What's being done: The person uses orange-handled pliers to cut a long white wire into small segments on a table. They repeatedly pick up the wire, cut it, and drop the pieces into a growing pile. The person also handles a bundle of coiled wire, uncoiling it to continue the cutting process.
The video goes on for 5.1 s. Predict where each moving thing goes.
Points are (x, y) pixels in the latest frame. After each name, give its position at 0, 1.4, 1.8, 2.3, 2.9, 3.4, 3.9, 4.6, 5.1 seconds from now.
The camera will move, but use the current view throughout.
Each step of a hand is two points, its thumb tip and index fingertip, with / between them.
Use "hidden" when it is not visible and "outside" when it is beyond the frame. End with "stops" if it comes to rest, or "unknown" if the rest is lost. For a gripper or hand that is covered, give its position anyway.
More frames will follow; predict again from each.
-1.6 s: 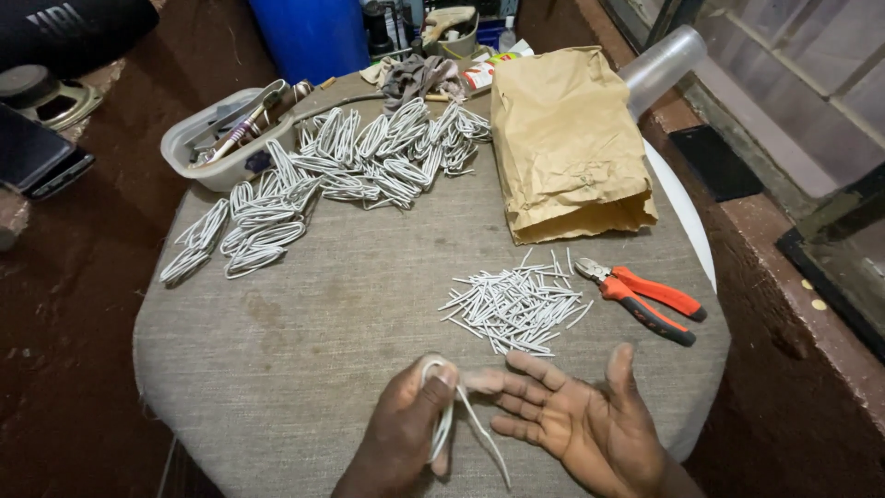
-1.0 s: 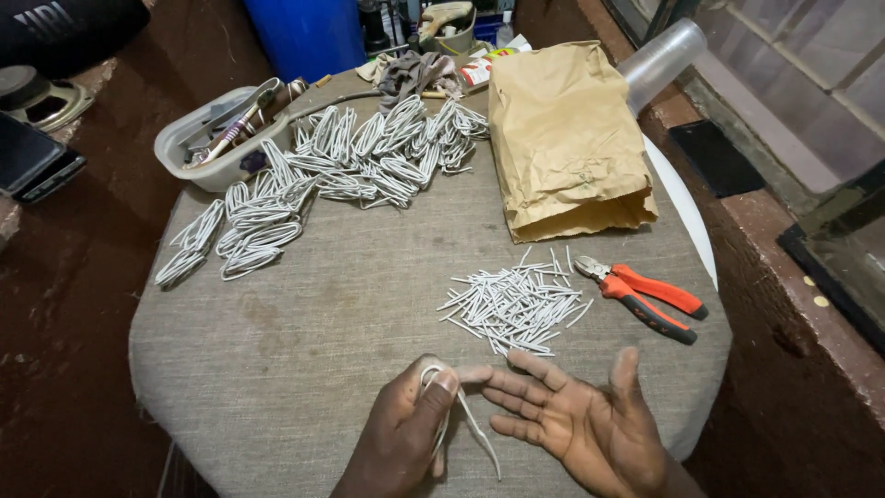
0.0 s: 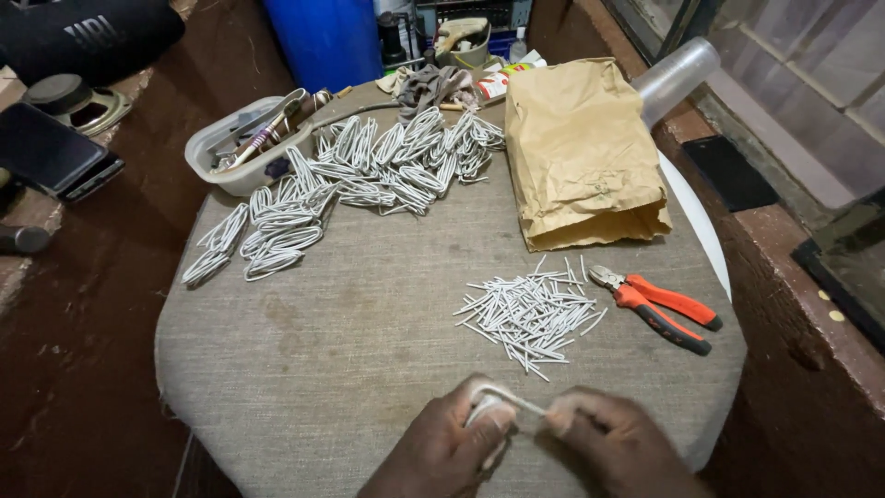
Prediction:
coiled white wire: (489, 401) (529, 433) (538, 447) (457, 371) (489, 403) (480, 399) (509, 440) (497, 430) (441, 371)
left hand: (513, 413)/(518, 431) (555, 433)/(538, 362) (559, 456)/(558, 385) (467, 380)/(476, 340) (497, 422)/(504, 386) (505, 402)/(491, 339) (522, 457)/(532, 376) (521, 447)/(533, 416) (457, 364)/(454, 334)
right hand: (554, 414)/(554, 438) (608, 328)/(576, 357) (594, 323)/(579, 364) (609, 350)/(573, 353) (680, 322)/(640, 327) (679, 326)/(640, 337) (681, 276)/(650, 299) (622, 335)/(595, 346) (600, 380)/(574, 362)

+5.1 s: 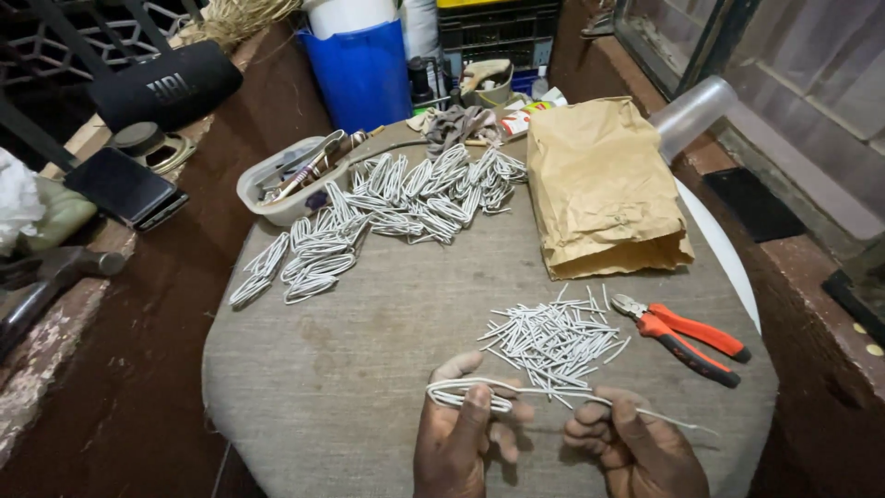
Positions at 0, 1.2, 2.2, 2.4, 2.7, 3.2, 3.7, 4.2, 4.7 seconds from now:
coiled white wire: (465, 396) (508, 458) (436, 370) (424, 371) (471, 433) (446, 388) (507, 467) (491, 484) (506, 424)
left hand: (481, 388)/(478, 359) (524, 475)/(534, 405) (417, 362)/(452, 345) (433, 363)/(464, 380) (490, 448)/(479, 464) (468, 384)/(474, 385) outside/(516, 397) (495, 484)/(515, 462) (511, 438)/(514, 444)
right hand: (624, 410)/(597, 392) (709, 328)/(673, 346) (664, 420)/(633, 402) (674, 414)/(640, 400) (734, 360)/(709, 363) (704, 375)/(675, 365) (716, 312)/(688, 325) (691, 323)/(666, 327) (705, 349)/(678, 346)

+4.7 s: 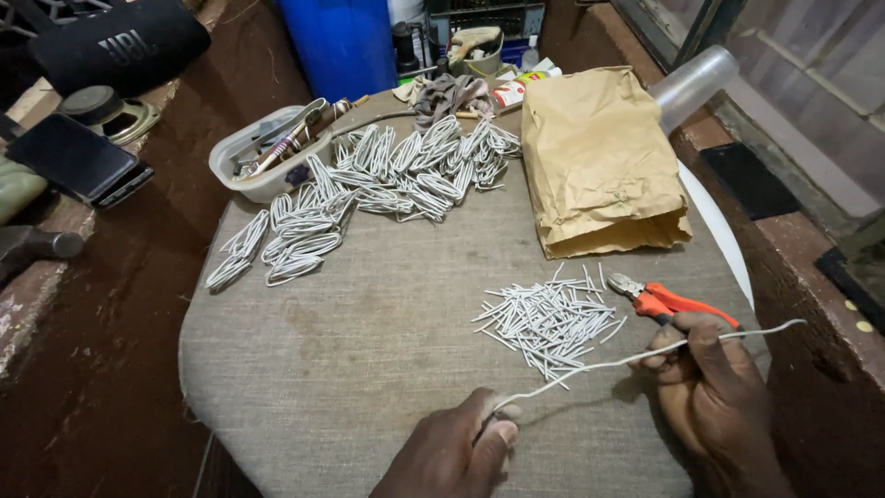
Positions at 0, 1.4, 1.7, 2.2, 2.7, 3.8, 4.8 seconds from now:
coiled white wire: (503, 405) (538, 412) (572, 443) (541, 382) (586, 364) (553, 364) (569, 362)
left hand: (512, 421)/(514, 426) (523, 440)/(534, 393) (548, 477)/(573, 440) (534, 399)/(523, 414) (548, 410)/(573, 356) (549, 380)/(550, 351) (542, 408)/(555, 355)
right hand: (703, 326)/(676, 323) (656, 298)/(624, 343) (640, 269)/(608, 316) (678, 289)/(630, 318) (677, 296)/(623, 323) (707, 314)/(657, 340) (716, 313)/(670, 309)

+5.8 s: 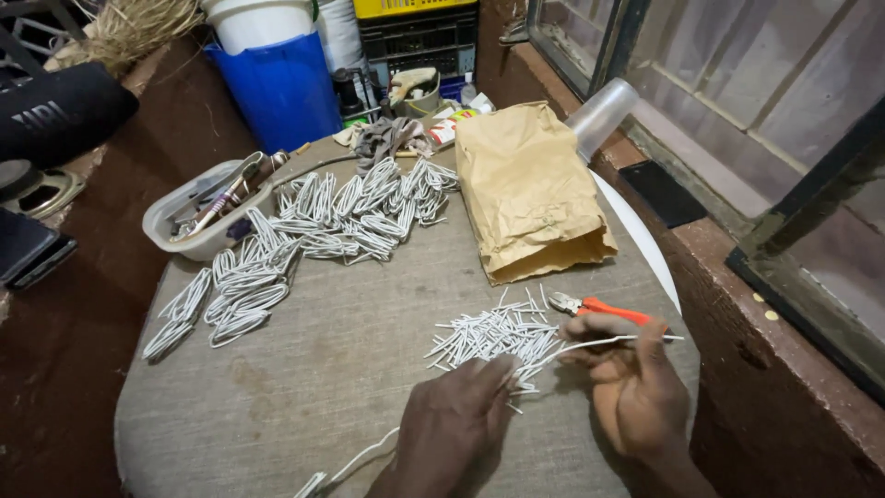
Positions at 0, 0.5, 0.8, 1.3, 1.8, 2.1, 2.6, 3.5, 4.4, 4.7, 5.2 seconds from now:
coiled white wire: (387, 437) (386, 447) (377, 443) (370, 441) (367, 435) (373, 413) (363, 376) (322, 398) (359, 385) (353, 384) (343, 389)
orange-handled pliers: (599, 310) (599, 310) (599, 310) (599, 310) (599, 310) (599, 310) (610, 316) (546, 371) (541, 338) (528, 337) (520, 332)
left hand: (513, 387)/(515, 364) (519, 405)/(519, 397) (508, 399)/(509, 389) (506, 401)/(507, 387) (517, 410)/(496, 411) (541, 389)/(530, 395) (500, 336)/(511, 306) (499, 331)/(507, 323) (503, 329)/(510, 310) (496, 321)/(502, 304) (491, 323)/(497, 312)
right hand: (660, 329)/(590, 328) (662, 317)/(615, 346) (659, 321)/(589, 345) (656, 324)/(594, 354) (639, 326)/(581, 345) (618, 361)/(575, 352) (604, 340)/(620, 322) (564, 409)/(553, 372) (541, 382)/(566, 339) (523, 376)/(526, 356) (510, 357)/(509, 351)

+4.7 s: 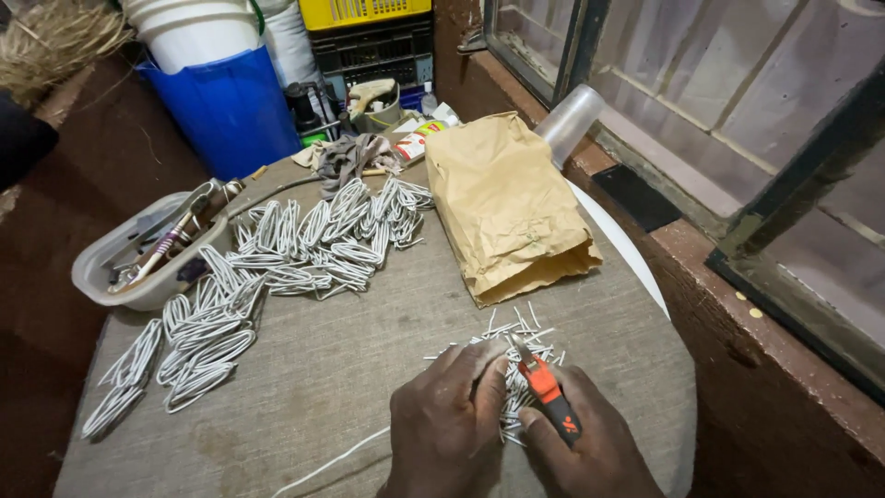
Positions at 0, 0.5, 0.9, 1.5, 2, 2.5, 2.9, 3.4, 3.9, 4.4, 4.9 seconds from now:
coiled white wire: (346, 454) (334, 462) (298, 453) (295, 457) (302, 464) (286, 464) (287, 459) (280, 460) (282, 490) (282, 493) (275, 483)
orange-handled pliers: (545, 387) (539, 380) (537, 394) (538, 406) (539, 388) (543, 382) (551, 390) (547, 406) (536, 397) (539, 396) (537, 406)
left hand: (498, 362)/(502, 341) (493, 365)/(498, 351) (503, 372)/(506, 357) (486, 364)/(494, 341) (490, 369)/(493, 357) (489, 368)/(487, 370) (498, 379)/(498, 391) (482, 376)/(480, 368) (499, 379)/(488, 380) (498, 381)/(491, 381) (495, 384)/(497, 361)
right hand: (527, 411)/(526, 386) (513, 393)/(508, 384) (517, 412)/(521, 458) (531, 435)/(519, 396) (527, 412)/(539, 373) (522, 403)/(528, 377) (533, 406)/(533, 431) (529, 432)/(520, 395) (522, 426)/(519, 369) (519, 421)/(515, 395) (520, 420)/(517, 454)

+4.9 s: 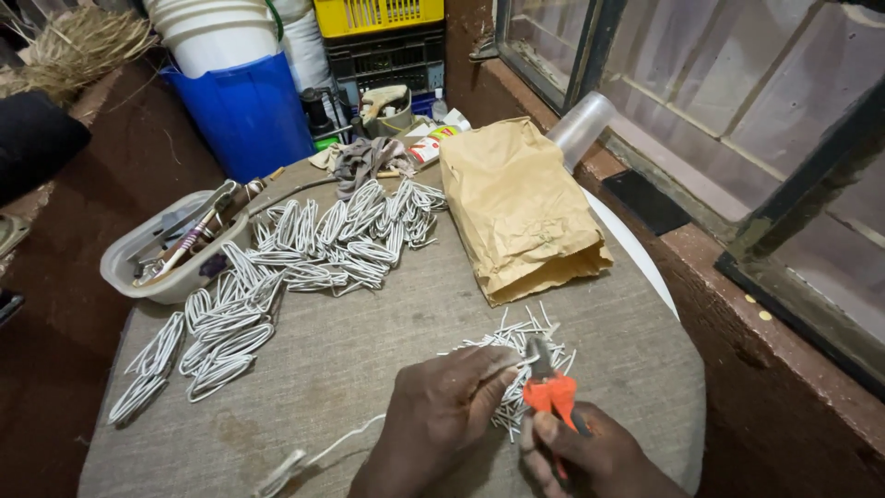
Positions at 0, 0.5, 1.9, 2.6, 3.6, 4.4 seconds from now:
coiled white wire: (300, 463) (310, 462) (335, 476) (358, 479) (497, 370) (494, 356)
left hand: (510, 374)/(512, 352) (498, 369)/(505, 339) (505, 377)/(503, 390) (497, 365)/(493, 378) (511, 377)/(509, 377) (487, 373)/(512, 360)
right hand: (532, 412)/(529, 445) (554, 428)/(547, 386) (526, 413)/(536, 464) (564, 427)/(544, 377) (533, 405)/(535, 373) (522, 425)/(519, 419)

